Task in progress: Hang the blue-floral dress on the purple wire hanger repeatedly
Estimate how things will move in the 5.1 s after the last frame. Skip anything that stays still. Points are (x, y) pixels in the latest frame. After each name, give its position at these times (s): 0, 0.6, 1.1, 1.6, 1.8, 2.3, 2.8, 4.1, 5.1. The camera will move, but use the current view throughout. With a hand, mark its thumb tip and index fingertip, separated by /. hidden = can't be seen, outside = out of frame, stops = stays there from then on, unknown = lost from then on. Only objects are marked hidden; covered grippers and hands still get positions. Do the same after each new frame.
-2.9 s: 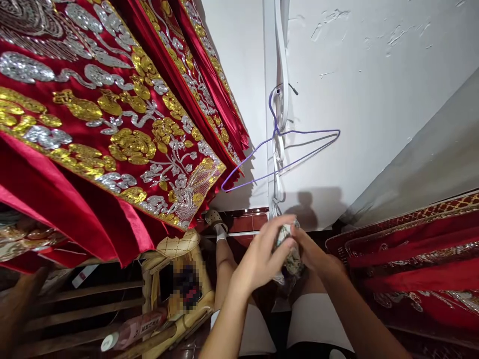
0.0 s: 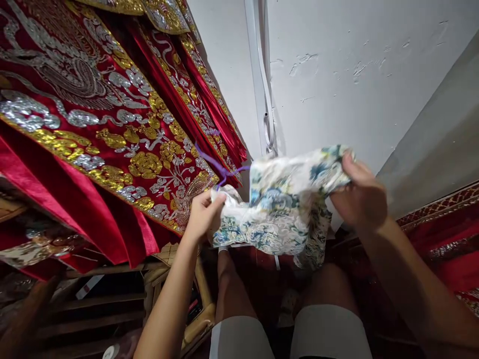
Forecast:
blue-floral dress: (278, 211) (213, 295) (237, 251) (253, 217) (263, 214) (260, 220) (274, 222) (278, 221) (274, 210)
purple wire hanger: (234, 176) (223, 229) (269, 202) (276, 173) stops
left hand: (227, 196)/(224, 203) (239, 189)/(259, 208) (257, 192)/(261, 187) (241, 241)/(244, 227) (260, 250)/(255, 236) (258, 257)/(253, 241) (272, 267)/(270, 250) (284, 266)/(281, 249) (281, 265)/(287, 262)
right hand: (345, 154)/(316, 157) (268, 255)/(268, 205) (302, 218)/(307, 185) (287, 211)/(285, 175) (280, 262)/(270, 240) (275, 251)/(274, 262) (287, 256)/(290, 265) (299, 262)/(302, 269) (285, 264)/(289, 275)

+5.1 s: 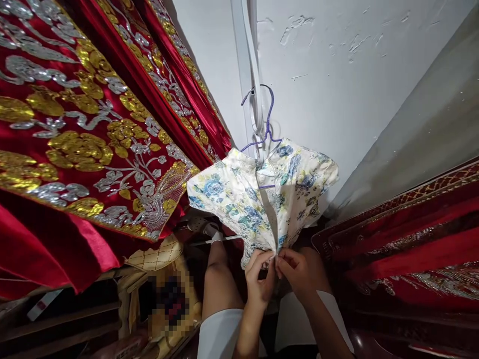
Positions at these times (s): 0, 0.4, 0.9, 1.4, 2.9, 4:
blue-floral dress: (262, 202) (267, 201) (265, 207) (275, 211) (284, 216) (281, 233)
left hand: (270, 259)/(277, 256) (276, 257)/(280, 249) (274, 246)/(278, 244) (266, 217)/(269, 204) unknown
right hand: (274, 259)/(279, 270) (277, 254)/(281, 265) (281, 203)/(280, 216) (279, 177)/(274, 185) (295, 241)/(301, 255) (280, 173)/(279, 164)

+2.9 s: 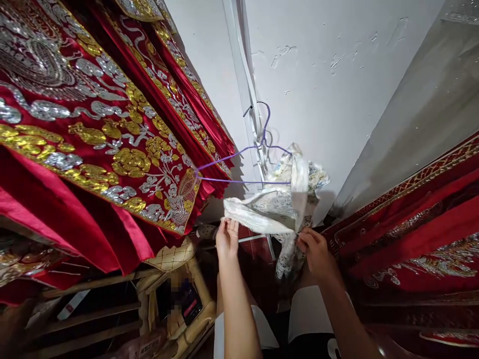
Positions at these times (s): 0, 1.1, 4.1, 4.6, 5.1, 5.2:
blue-floral dress: (286, 211) (284, 227) (251, 280) (259, 224) stops
purple wire hanger: (258, 164) (258, 164) hidden hidden (269, 167) (269, 167)
right hand: (297, 233)/(304, 246) (280, 174)/(279, 166) (303, 333)/(278, 245) (292, 275)/(277, 257) (272, 253)/(282, 267) (270, 254)/(280, 270)

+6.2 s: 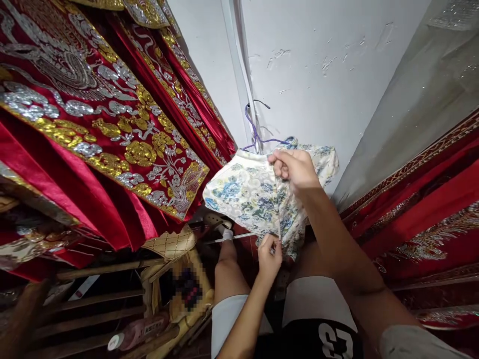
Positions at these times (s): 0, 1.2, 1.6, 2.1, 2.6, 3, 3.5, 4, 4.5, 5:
blue-floral dress: (268, 197) (287, 197) (291, 204) (276, 235) (266, 218) (253, 223) (267, 217) (267, 220) (285, 205) (275, 209)
left hand: (279, 241)/(279, 249) (244, 205)/(242, 198) (258, 212)/(257, 218) (266, 221)/(272, 208) (242, 233)/(236, 239) (221, 215)/(221, 214) (214, 199)/(216, 207) (229, 169)/(236, 166) (209, 168)/(208, 168) (207, 175)/(214, 174)
right hand: (270, 153)/(270, 167) (296, 231)/(304, 246) (289, 238)/(298, 252) (272, 204)/(264, 221) (272, 172)/(265, 161) (283, 179)/(285, 181) (291, 185)/(298, 189) (298, 189)/(293, 170) (319, 156)/(320, 168) (328, 147)/(302, 155)

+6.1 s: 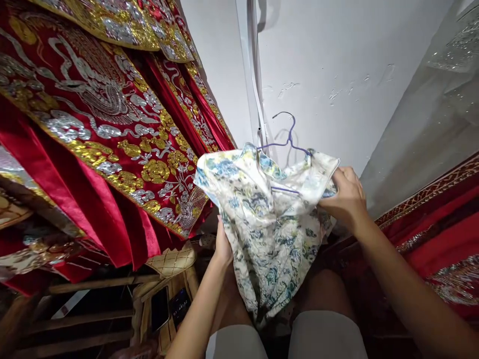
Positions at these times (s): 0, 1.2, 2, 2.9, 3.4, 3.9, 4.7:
blue-floral dress: (268, 227) (261, 225) (278, 214) (267, 208) (287, 239) (275, 293) (278, 243)
purple wire hanger: (286, 166) (260, 179) stops
left hand: (222, 217)/(239, 212) (250, 263)/(237, 257) (283, 255)/(285, 258) unknown
right hand: (312, 194)/(317, 171) (287, 254)/(291, 272) (275, 175)/(274, 187) (283, 232)/(287, 247) (298, 264)/(304, 283) (275, 279)/(270, 277) (301, 200)/(303, 202)

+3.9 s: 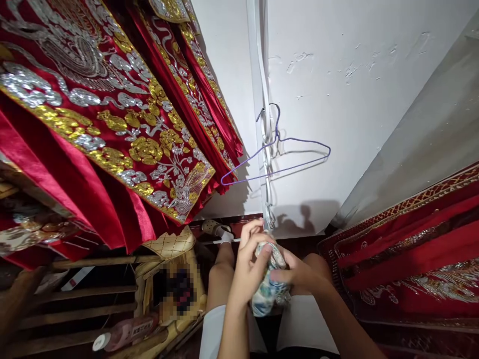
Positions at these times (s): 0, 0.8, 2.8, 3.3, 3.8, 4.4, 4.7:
blue-floral dress: (269, 279) (275, 231) hidden (261, 218) (261, 217) (259, 210) (270, 208)
purple wire hanger: (277, 156) (277, 156) hidden hidden (271, 167) stops
left hand: (270, 246)/(275, 244) (228, 227)/(232, 230) unknown
right hand: (270, 266)/(266, 264) (303, 190)/(305, 191) unknown

